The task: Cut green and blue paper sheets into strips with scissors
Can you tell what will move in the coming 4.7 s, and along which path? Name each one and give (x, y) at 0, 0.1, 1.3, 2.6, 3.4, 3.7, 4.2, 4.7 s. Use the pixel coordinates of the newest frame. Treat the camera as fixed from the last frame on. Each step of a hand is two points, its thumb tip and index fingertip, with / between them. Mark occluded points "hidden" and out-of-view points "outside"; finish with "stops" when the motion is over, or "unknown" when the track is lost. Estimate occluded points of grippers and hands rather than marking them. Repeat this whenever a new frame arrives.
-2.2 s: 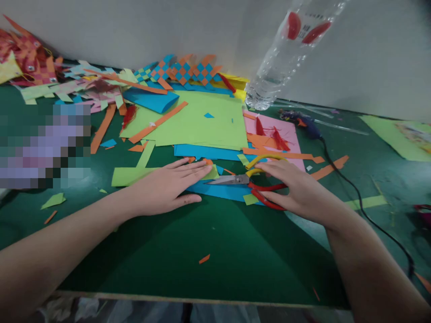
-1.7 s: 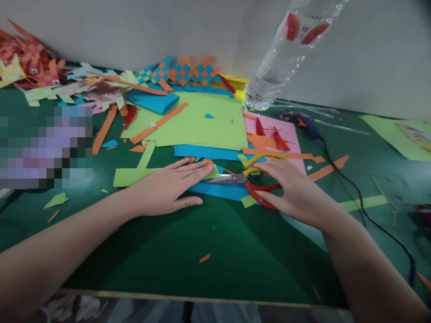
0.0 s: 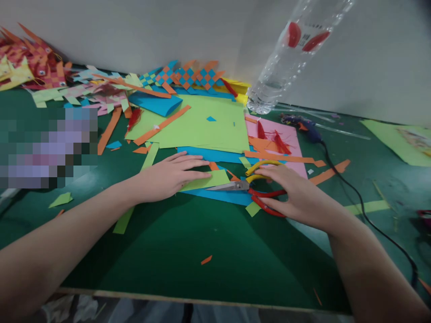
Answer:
narrow green paper strip: (125, 219) (125, 219) (125, 219) (145, 227) (147, 224) stops
left hand: (186, 176)/(209, 177) (185, 176)/(208, 176) (186, 176)/(208, 176) (196, 178)/(208, 178) stops
right hand: (258, 195)/(251, 177) (258, 194)/(251, 176) (253, 200)/(246, 181) (259, 201)/(253, 182) (258, 197)/(250, 179) (260, 195)/(249, 177) (255, 205)/(248, 187) (254, 202)/(244, 184)

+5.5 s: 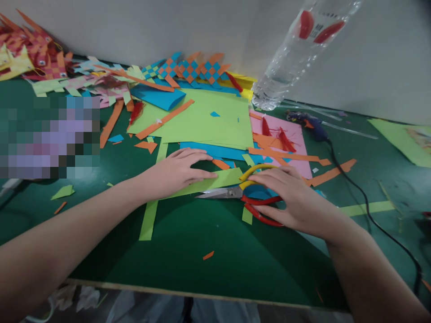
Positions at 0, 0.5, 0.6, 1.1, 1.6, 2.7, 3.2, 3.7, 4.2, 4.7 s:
red and yellow handled scissors: (242, 192) (236, 195) (237, 196) (232, 197) (240, 197) (257, 192) (248, 192) (244, 190) (240, 191) (236, 193)
long folded green paper strip: (201, 185) (201, 185) (201, 184) (201, 185) (211, 182) (222, 181) (219, 181) stops
narrow green paper strip: (149, 218) (149, 218) (149, 218) (149, 218) (153, 218) (175, 216) stops
left hand: (195, 175)/(215, 177) (200, 179)/(214, 177) (199, 177)/(215, 177) (199, 178)/(214, 177) (206, 178)/(203, 180) (205, 186)/(213, 178) (198, 180)/(213, 178) (198, 179)/(215, 180) (197, 178)/(214, 180) (190, 174)/(214, 180)
right hand: (253, 204)/(247, 185) (247, 207)/(243, 188) (248, 207)/(243, 187) (242, 210)/(239, 189) (251, 209)/(246, 189) (267, 204)/(262, 185) (258, 203)/(254, 183) (256, 199)/(246, 180) (252, 202)/(244, 183) (249, 205)/(241, 185)

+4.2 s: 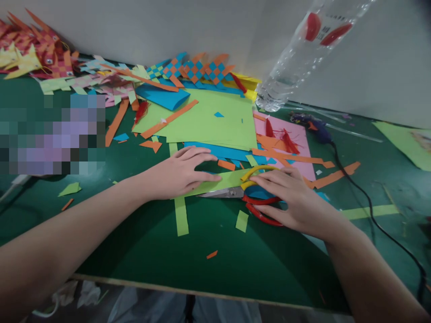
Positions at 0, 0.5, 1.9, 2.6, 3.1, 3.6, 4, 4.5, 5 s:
red and yellow handled scissors: (243, 192) (240, 194) (233, 196) (229, 197) (227, 196) (225, 197) (225, 198) (222, 198) (222, 201)
long folded green paper strip: (224, 181) (222, 183) (219, 184) (217, 183) stops
left hand: (201, 178)/(218, 180) (193, 174)/(217, 180) (195, 177)/(218, 178) (198, 177)/(219, 179) (199, 178)/(218, 179) (199, 179)/(219, 178) stops
right hand: (256, 203)/(247, 184) (252, 205)/(245, 186) (246, 205)/(237, 188) (242, 206)/(233, 190) (240, 205)/(233, 188) (238, 208)/(233, 188) (239, 206)/(233, 189) (236, 208)/(231, 191) (236, 210)/(231, 193)

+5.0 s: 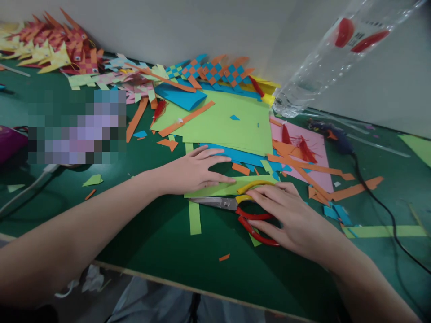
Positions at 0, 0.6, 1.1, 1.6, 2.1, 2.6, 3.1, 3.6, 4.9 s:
red and yellow handled scissors: (237, 205) (233, 205) (233, 206) (233, 211) (287, 171) (291, 163) (300, 164) stops
long folded green paper strip: (229, 188) (228, 188) (229, 188) (229, 186) (231, 186) (233, 184) (236, 186) (236, 186) (241, 182)
left hand: (216, 182)/(232, 182) (216, 183)/(232, 182) (215, 182)/(234, 182) (216, 182)/(234, 177) (212, 160)/(217, 158) (222, 196)/(221, 181) (225, 192)/(223, 182) (223, 186)/(228, 176) (228, 181)/(232, 180)
right hand: (251, 216)/(245, 199) (247, 217)/(243, 196) (246, 218)/(241, 200) (248, 220)/(241, 201) (294, 185)/(296, 170) (299, 175)/(300, 163) (276, 194)/(273, 174) (270, 198)/(268, 179) (275, 194)/(278, 193)

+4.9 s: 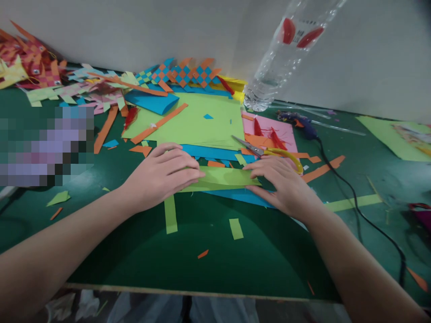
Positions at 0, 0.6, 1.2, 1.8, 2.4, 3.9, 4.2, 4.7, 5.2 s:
long folded green paper strip: (214, 177) (215, 163) (161, 154) (204, 173) (207, 175) (207, 169) (207, 166) (210, 160) (221, 153)
left hand: (198, 178)/(202, 176) (200, 177)/(214, 170) (207, 168)/(208, 162) (204, 169)/(204, 171) (204, 172)/(199, 174) (201, 169)/(192, 173) (201, 166)/(190, 171) (197, 162)/(185, 168) (196, 159)/(183, 166)
right hand: (247, 184)/(249, 183) (250, 173)/(248, 171) (216, 169)/(209, 159) (218, 175)/(215, 173) (216, 175)/(213, 177) (221, 168)/(218, 172) (226, 164)/(223, 169) (237, 155)/(238, 161) (262, 137)/(262, 150)

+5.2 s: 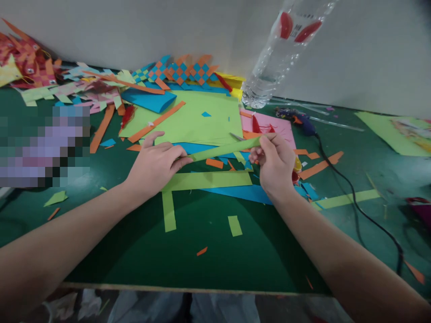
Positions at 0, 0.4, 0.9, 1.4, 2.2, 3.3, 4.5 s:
long folded green paper strip: (219, 151) (226, 151) (272, 163) (280, 171) (276, 170) (274, 158) (269, 153)
left hand: (194, 157)/(181, 164) (194, 158)/(183, 166) (209, 175)/(199, 182) (208, 176)/(199, 181) (208, 176)/(195, 187) (206, 177)/(199, 171) (207, 175)/(197, 187)
right hand: (260, 133)/(260, 146) (279, 127)/(278, 147) (207, 181)/(208, 181) (214, 172)/(214, 176) (213, 168)/(214, 174) (223, 158)/(224, 167) (220, 160)/(224, 174)

